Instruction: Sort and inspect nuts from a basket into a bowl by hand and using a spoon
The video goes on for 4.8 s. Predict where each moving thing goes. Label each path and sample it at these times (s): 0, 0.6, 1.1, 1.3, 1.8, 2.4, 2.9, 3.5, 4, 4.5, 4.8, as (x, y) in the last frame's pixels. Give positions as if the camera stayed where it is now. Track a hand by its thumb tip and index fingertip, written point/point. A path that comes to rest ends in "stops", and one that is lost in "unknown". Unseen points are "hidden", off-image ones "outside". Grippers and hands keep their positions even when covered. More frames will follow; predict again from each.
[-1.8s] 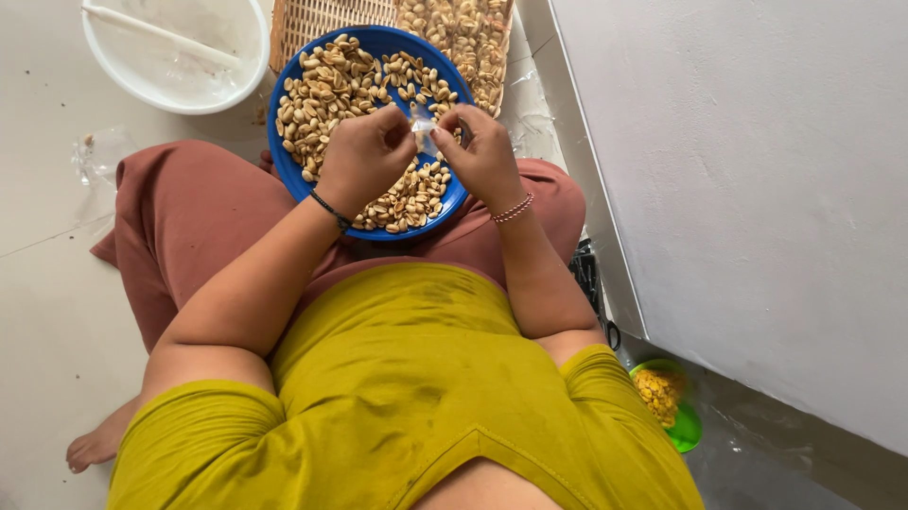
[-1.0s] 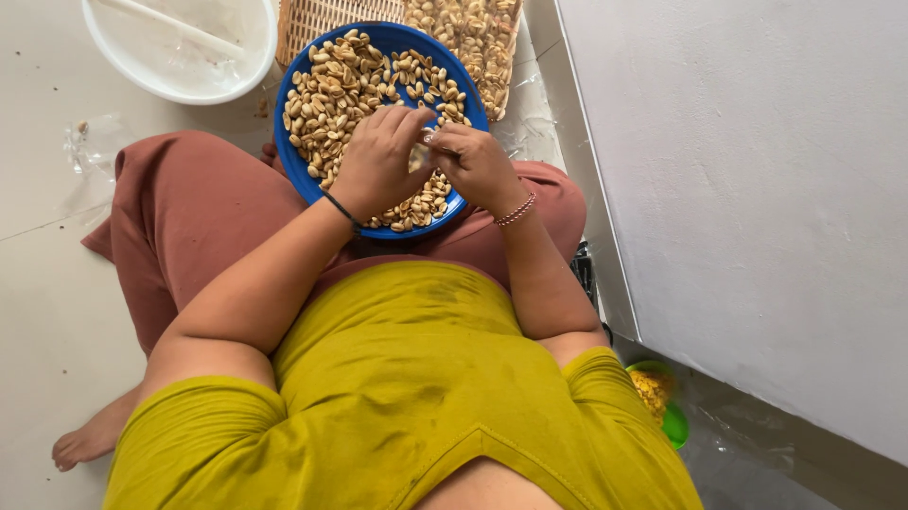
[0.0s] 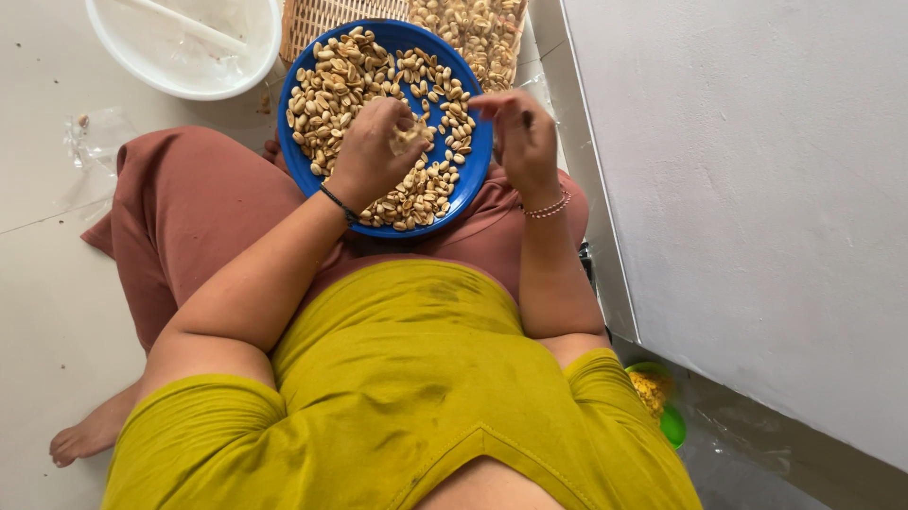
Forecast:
metal spoon: (522, 125) (441, 140) (444, 135) (458, 128) (491, 106) (487, 94) (462, 103) (520, 125) (452, 150) (480, 135) (517, 109)
small clear plastic bag: (407, 137) (394, 124) (371, 111) (373, 111) (400, 115) (428, 106) (429, 111) (408, 107) (396, 97) (391, 96) (401, 102)
left hand: (426, 141)/(409, 128) (412, 137)/(391, 114) (392, 117)/(368, 98) (391, 119)/(370, 101) (418, 133)/(396, 110) (444, 128)/(419, 100) (455, 122)/(428, 106) (433, 121)/(408, 100) (423, 108)/(395, 91) (413, 106)/(390, 90) (429, 115)/(404, 97)
right hand: (509, 103)/(476, 106) (450, 116)/(427, 138) (486, 102)/(453, 127) (509, 95)/(476, 121) (551, 75)/(502, 96) (512, 59)/(474, 91) (457, 95)/(460, 110) (541, 91)/(517, 120) (470, 123)/(449, 148) (518, 103)/(486, 127) (574, 79)/(527, 101)

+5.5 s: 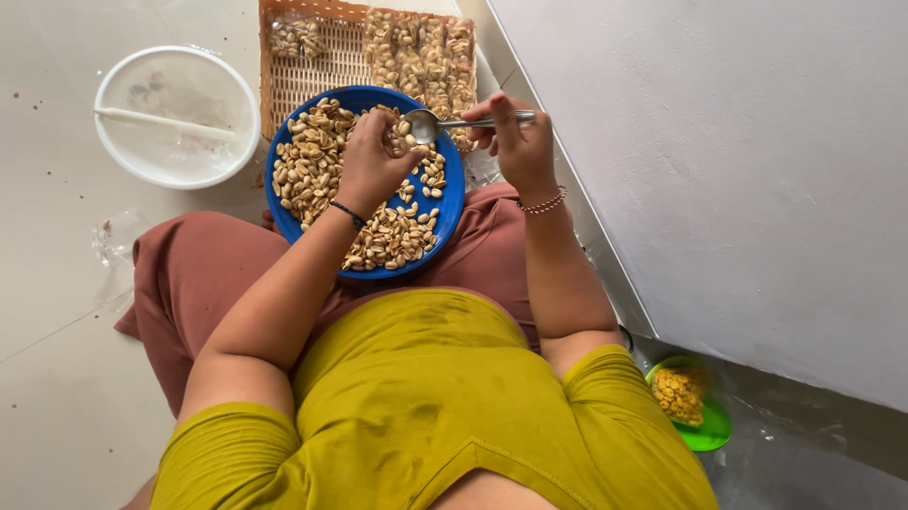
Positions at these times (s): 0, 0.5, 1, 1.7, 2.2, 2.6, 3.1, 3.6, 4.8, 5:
metal spoon: (465, 123) (475, 126) (494, 122) (451, 124) (439, 130) (421, 137) (410, 143) (413, 150) (431, 142) (431, 138)
small clear plastic bag: (399, 140) (409, 140) (399, 132) (397, 132) (386, 146) (380, 155) (376, 177) (378, 180) (388, 155) (388, 155)
left hand: (422, 157)/(396, 129) (427, 153)/(407, 130) (417, 147)/(397, 120) (408, 144)/(399, 121) (385, 154)/(379, 133) (371, 154)/(371, 150) (374, 163)/(372, 160) (374, 166)/(375, 165) (402, 159)/(394, 148) (406, 170)/(395, 142)
right hand: (498, 96)/(465, 118) (508, 100)/(478, 120) (560, 90)/(510, 112) (403, 139)/(409, 124) (388, 149)/(395, 140) (379, 161)/(385, 145) (373, 166)/(378, 166) (381, 160)/(381, 167) (393, 149)/(394, 144) (394, 139)/(395, 138)

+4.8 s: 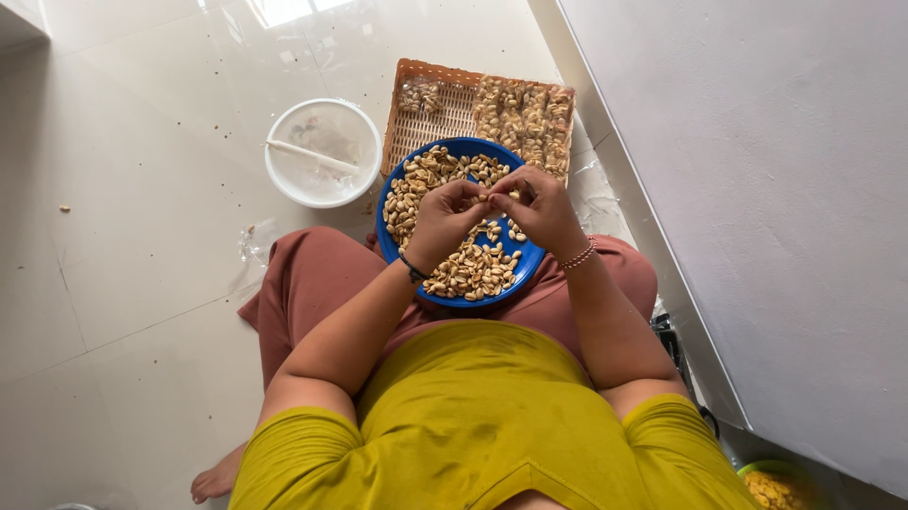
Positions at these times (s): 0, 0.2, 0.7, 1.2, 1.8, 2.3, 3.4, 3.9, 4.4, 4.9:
metal spoon: (526, 191) (527, 188) (524, 184) hidden hidden hidden (501, 90) (509, 99) (510, 102) (521, 96)
small clear plastic bag: (487, 198) (486, 199) (483, 195) (478, 227) (480, 224) (475, 221) (458, 78) (455, 81) (458, 83) (456, 76)
left hand: (498, 203)/(493, 193) (500, 214)/(494, 188) (504, 213)/(496, 184) (479, 220)/(479, 215) (477, 216)/(480, 214) (471, 209)/(473, 209) (420, 192)/(393, 158) stops
right hand: (492, 194)/(494, 190) (495, 185)/(495, 185) (492, 188)/(493, 185) (478, 223)/(482, 216) (484, 217)/(484, 214) (479, 215)/(478, 212) (468, 74)/(470, 77) (467, 80)/(466, 82) (464, 86)/(466, 79) (460, 80)/(462, 66)

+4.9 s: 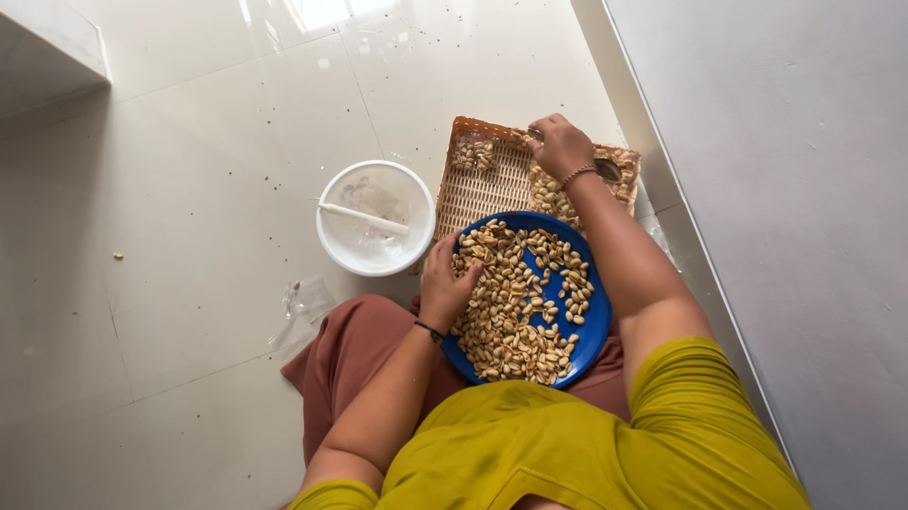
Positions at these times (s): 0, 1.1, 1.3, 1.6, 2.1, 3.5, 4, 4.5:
metal spoon: (590, 163) (671, 343) (665, 336) (660, 340) (659, 337) (621, 290) (614, 304) hidden
small clear plastic bag: (524, 140) (538, 159) stops
small clear plastic bag: hidden hidden hidden hidden hidden (562, 298) (565, 288) (552, 277)
left hand: (481, 262)/(457, 229) (398, 244)/(391, 238) (414, 248)/(389, 252) (406, 247)/(399, 244) (422, 246)/(413, 251) (561, 300)/(558, 279) (544, 289)/(550, 290) (542, 286)/(545, 273)
right hand: (526, 144)/(529, 128) (712, 316)/(655, 321) (707, 311)/(651, 316) (694, 312)/(645, 319) (694, 311)/(641, 317) (568, 291)/(568, 287) (577, 293)/(580, 278) (563, 290)/(556, 294)

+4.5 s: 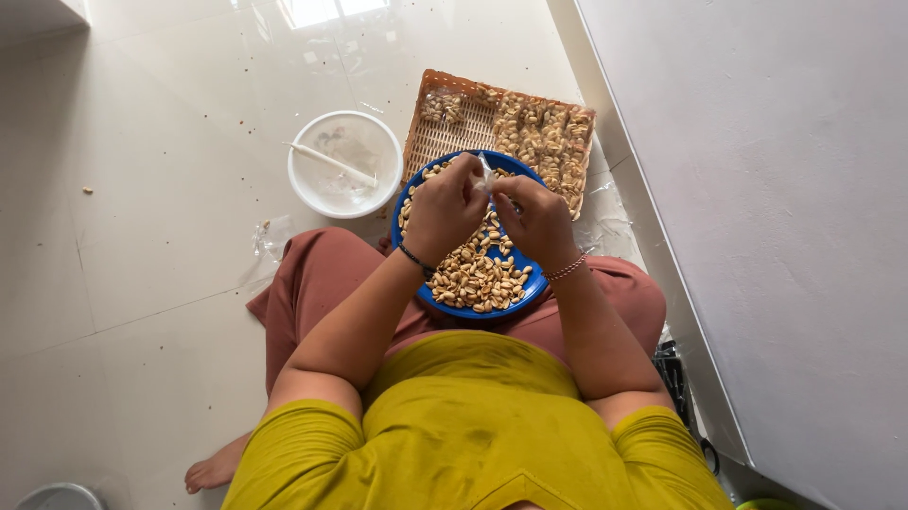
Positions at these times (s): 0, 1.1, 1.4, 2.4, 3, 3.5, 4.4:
metal spoon: hidden hidden hidden (551, 202) (510, 215) (563, 190) (521, 186)
small clear plastic bag: (485, 177) (486, 216) (476, 226) (468, 190) (465, 185) (467, 186) (490, 192)
left hand: (478, 188)/(480, 174) (484, 230)/(488, 200) (475, 231)/(481, 214) (492, 194)/(474, 176) (487, 192)/(468, 176) (482, 195)/(465, 180) (511, 211)/(497, 186)
right hand: (496, 189)/(489, 192) (479, 226)/(483, 216) (481, 230)/(480, 223) (569, 174)/(544, 192) (528, 188)/(506, 214) (620, 153)/(572, 179) (514, 171)/(523, 190)

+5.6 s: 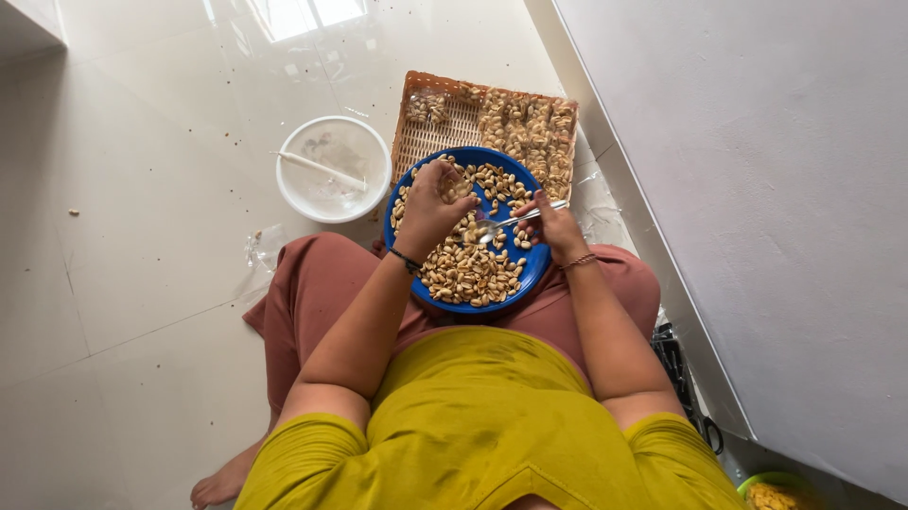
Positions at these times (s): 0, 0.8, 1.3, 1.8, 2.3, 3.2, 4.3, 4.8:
metal spoon: (516, 218) (531, 188) (602, 195) (529, 194) (537, 198) (531, 187) (556, 173) (557, 173)
small clear plastic bag: (455, 188) (475, 193) (476, 196) (479, 197) (487, 202) (460, 203) (473, 201) (472, 196)
left hand: (476, 203)/(459, 181) (498, 210)/(481, 187) (494, 208)/(477, 187) (489, 206)/(488, 188) (497, 211)/(493, 197) (486, 221)/(481, 192) (495, 227)/(485, 199) (496, 217)/(486, 187)
right hand: (540, 188)/(517, 213) (544, 169)/(532, 180) (673, 175)/(610, 188) (489, 212)/(498, 192) (499, 208)/(504, 191) (560, 155)/(525, 155) (609, 142)/(562, 164) (605, 147)/(557, 168)

